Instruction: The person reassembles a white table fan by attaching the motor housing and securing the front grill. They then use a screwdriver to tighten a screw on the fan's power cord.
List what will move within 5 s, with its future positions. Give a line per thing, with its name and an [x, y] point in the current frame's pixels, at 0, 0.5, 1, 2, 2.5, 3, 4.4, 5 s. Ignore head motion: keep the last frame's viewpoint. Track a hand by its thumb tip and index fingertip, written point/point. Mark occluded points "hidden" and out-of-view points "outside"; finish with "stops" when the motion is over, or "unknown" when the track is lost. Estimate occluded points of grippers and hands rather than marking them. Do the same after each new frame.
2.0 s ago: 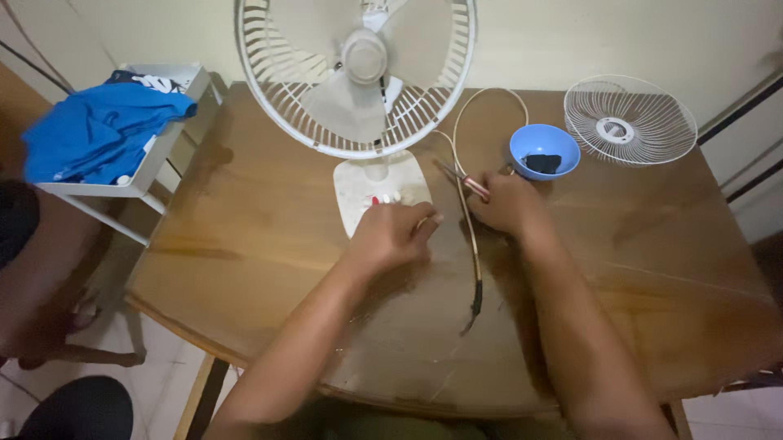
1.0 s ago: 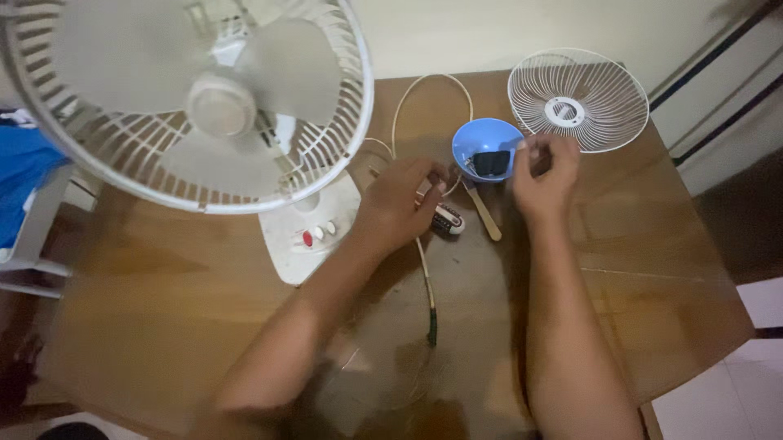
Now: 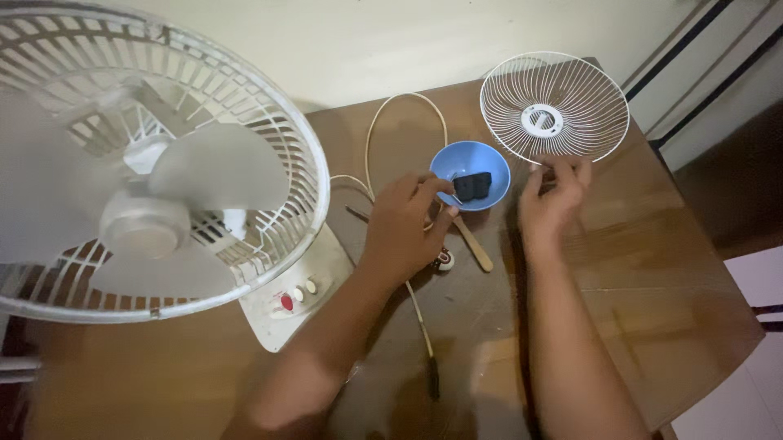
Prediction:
white wire front fan grill: [551, 112] [543, 108] [442, 136] [121, 252] [42, 249] [46, 252] [44, 242] [15, 242]
left hand: [453, 213]/[448, 192] [441, 219]/[440, 193] [300, 285]/[275, 250] [16, 406]/outside outside outside outside outside
right hand: [535, 171]/[539, 160] [564, 154]/[567, 144] [599, 128]/[593, 126] [232, 199]/[263, 109] [119, 212]/[168, 105] [119, 223]/[157, 108] [116, 219]/[156, 114] [90, 221]/[127, 121]

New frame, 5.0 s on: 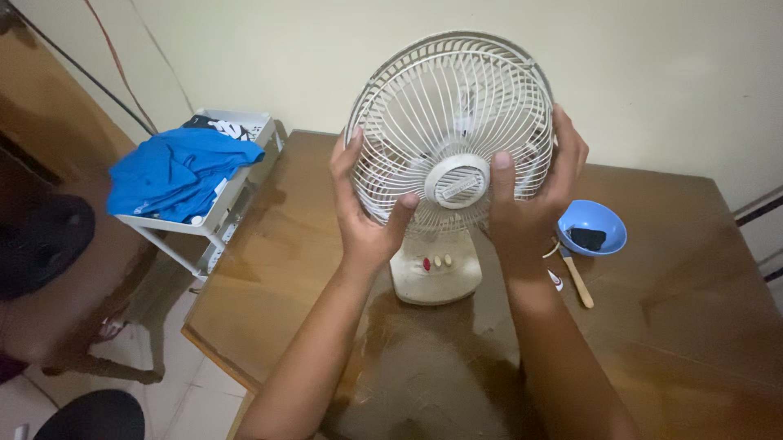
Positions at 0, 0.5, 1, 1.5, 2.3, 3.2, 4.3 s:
white wire front fan grill: [454, 150] [450, 147] [446, 146] [448, 144] [456, 141] [470, 143] [462, 126]
white table fan: [447, 177] [442, 175] [441, 176] [443, 177] [449, 177] [462, 180] [455, 166]
left hand: [412, 199]/[358, 136] [409, 190]/[353, 127] [408, 187]/[349, 133] [413, 188]/[351, 133] [422, 181]/[362, 124] [413, 161]/[376, 114] [393, 149]/[360, 100]
right hand: [500, 154]/[555, 116] [496, 148]/[542, 107] [488, 138]/[533, 97] [503, 135]/[538, 99] [507, 132]/[548, 93] [515, 143]/[570, 94] [509, 129]/[566, 93]

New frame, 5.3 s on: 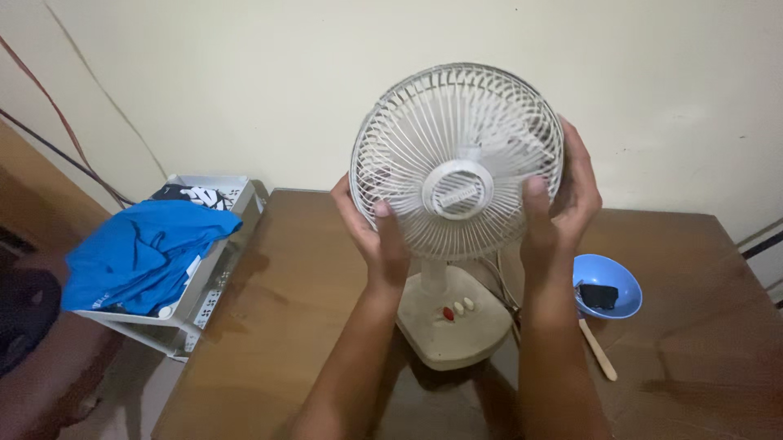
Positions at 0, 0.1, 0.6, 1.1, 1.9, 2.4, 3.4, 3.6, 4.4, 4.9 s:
white wire front fan grill: [458, 167] [456, 165] [460, 171] [461, 169] [483, 149] [458, 147] [454, 147] [452, 147] [456, 145] [445, 142]
white table fan: [455, 213] [455, 210] [455, 214] [454, 210] [467, 199] [451, 198] [447, 200] [446, 200] [448, 198] [438, 184]
left hand: [381, 203]/[360, 170] [380, 201]/[359, 167] [382, 207]/[360, 168] [381, 203]/[360, 162] [469, 255]/[390, 163] [448, 241]/[377, 169] [457, 236]/[375, 174] [453, 240]/[373, 173] [449, 238]/[382, 168] [456, 242]/[364, 171]
right hand: [526, 176]/[553, 124] [520, 185]/[558, 116] [532, 196]/[553, 143] [531, 192]/[560, 149] [560, 159]/[573, 138] [506, 200]/[531, 136] [503, 193]/[521, 140] [503, 193]/[519, 140] [491, 220]/[526, 141] [476, 225]/[517, 140]

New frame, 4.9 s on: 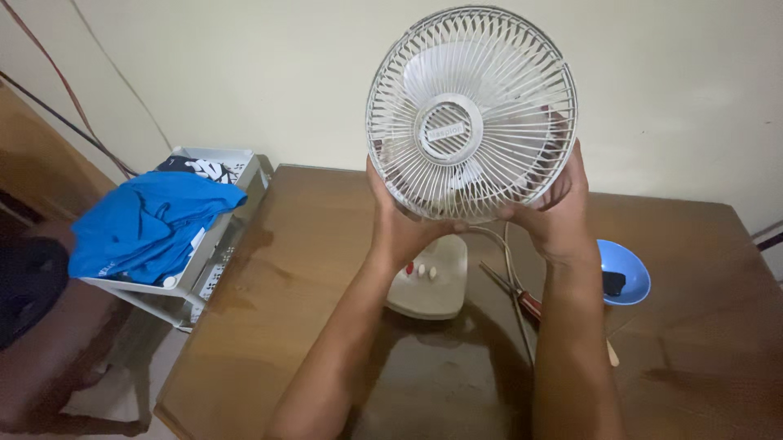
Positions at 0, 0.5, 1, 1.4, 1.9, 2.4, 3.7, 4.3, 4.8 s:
white wire front fan grill: [465, 119] [462, 120] [448, 119] [435, 120] [445, 121] [459, 138] [424, 190] stops
white table fan: [455, 163] [453, 162] [447, 163] [435, 165] [441, 165] [455, 168] [434, 191] [431, 186] [438, 185]
left hand: [469, 223]/[379, 147] [462, 221]/[386, 148] [463, 228]/[381, 160] [452, 219]/[372, 164] [441, 207]/[375, 157] [436, 215]/[379, 167] [359, 214]/[383, 191] [357, 205]/[377, 189] [457, 242]/[438, 217]
right hand: [493, 206]/[541, 119] [494, 212]/[525, 132] [476, 207]/[516, 125] [465, 208]/[504, 127] [483, 197]/[515, 120] [508, 193]/[538, 122] [475, 255]/[495, 143] [484, 257]/[485, 159] [518, 162]/[509, 155]

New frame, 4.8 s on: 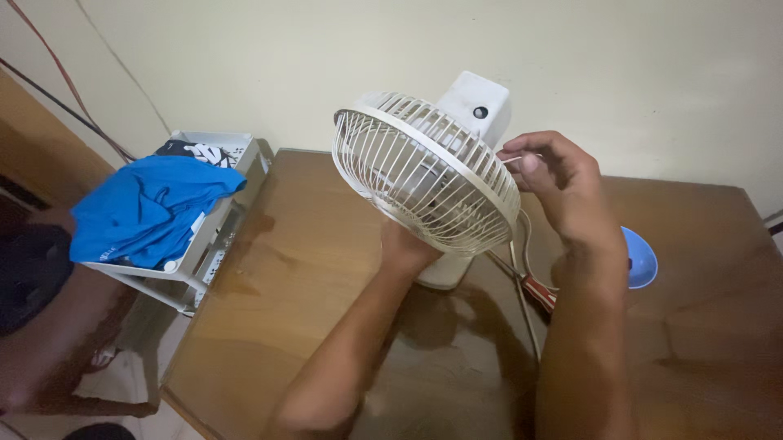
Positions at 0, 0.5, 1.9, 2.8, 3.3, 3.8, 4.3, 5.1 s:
white wire front fan grill: [420, 182] [404, 179] [394, 131] [407, 104] [403, 107] [406, 106] [400, 130] [400, 130]
white table fan: [438, 178] [436, 178] [441, 157] [441, 144] [439, 144] [440, 143] [417, 176] [417, 176]
left hand: [458, 236]/[439, 210] [469, 228]/[455, 192] [460, 221]/[455, 203] [436, 212]/[427, 191] [441, 211]/[425, 182] [447, 212]/[427, 202] [457, 231]/[476, 214] [484, 268]/[508, 255]
right hand: [521, 155]/[511, 147] [513, 148]/[535, 105] [495, 155]/[524, 95] [488, 176]/[526, 111] [486, 173]/[525, 109] [497, 164]/[529, 107] [519, 149]/[551, 101] [564, 217]/[577, 226]

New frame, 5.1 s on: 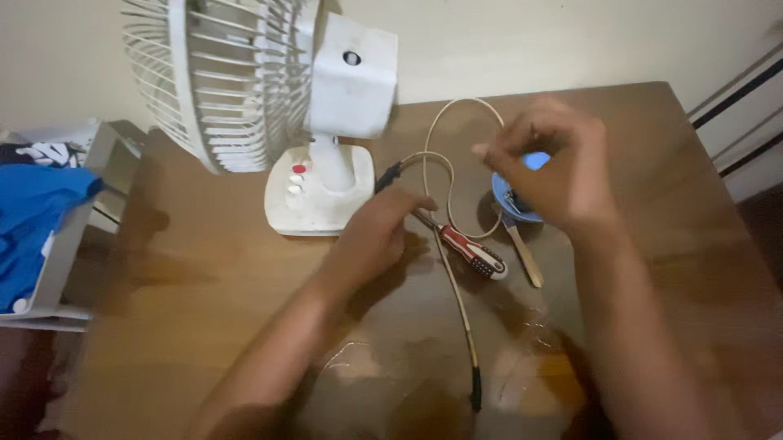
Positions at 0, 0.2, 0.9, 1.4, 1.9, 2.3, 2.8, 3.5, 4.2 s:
beige power cord with taped end: [465, 320] [465, 320] [467, 326] [470, 336] [423, 202] [409, 183] [447, 182] [459, 157] [452, 192]
black plastic plug: [530, 202] [530, 202] [530, 202] [530, 202] [530, 202] [530, 202] [530, 202] [531, 183] [530, 182]
left hand: [407, 219]/[430, 199] [419, 254]/[442, 244] [455, 298]/[461, 292] [463, 321]/[470, 322] [394, 218]/[408, 197] [399, 192]/[397, 183] [439, 189]/[448, 173] [461, 166]/[471, 148] [460, 196]/[461, 183]
right hand: [483, 143]/[499, 152] [470, 209]/[489, 220] [454, 247]/[464, 238] [457, 253]/[471, 240] [471, 243]/[480, 231] [454, 262]/[463, 245] [531, 182]/[527, 180] [529, 195]/[514, 186] [527, 206]/[520, 194]

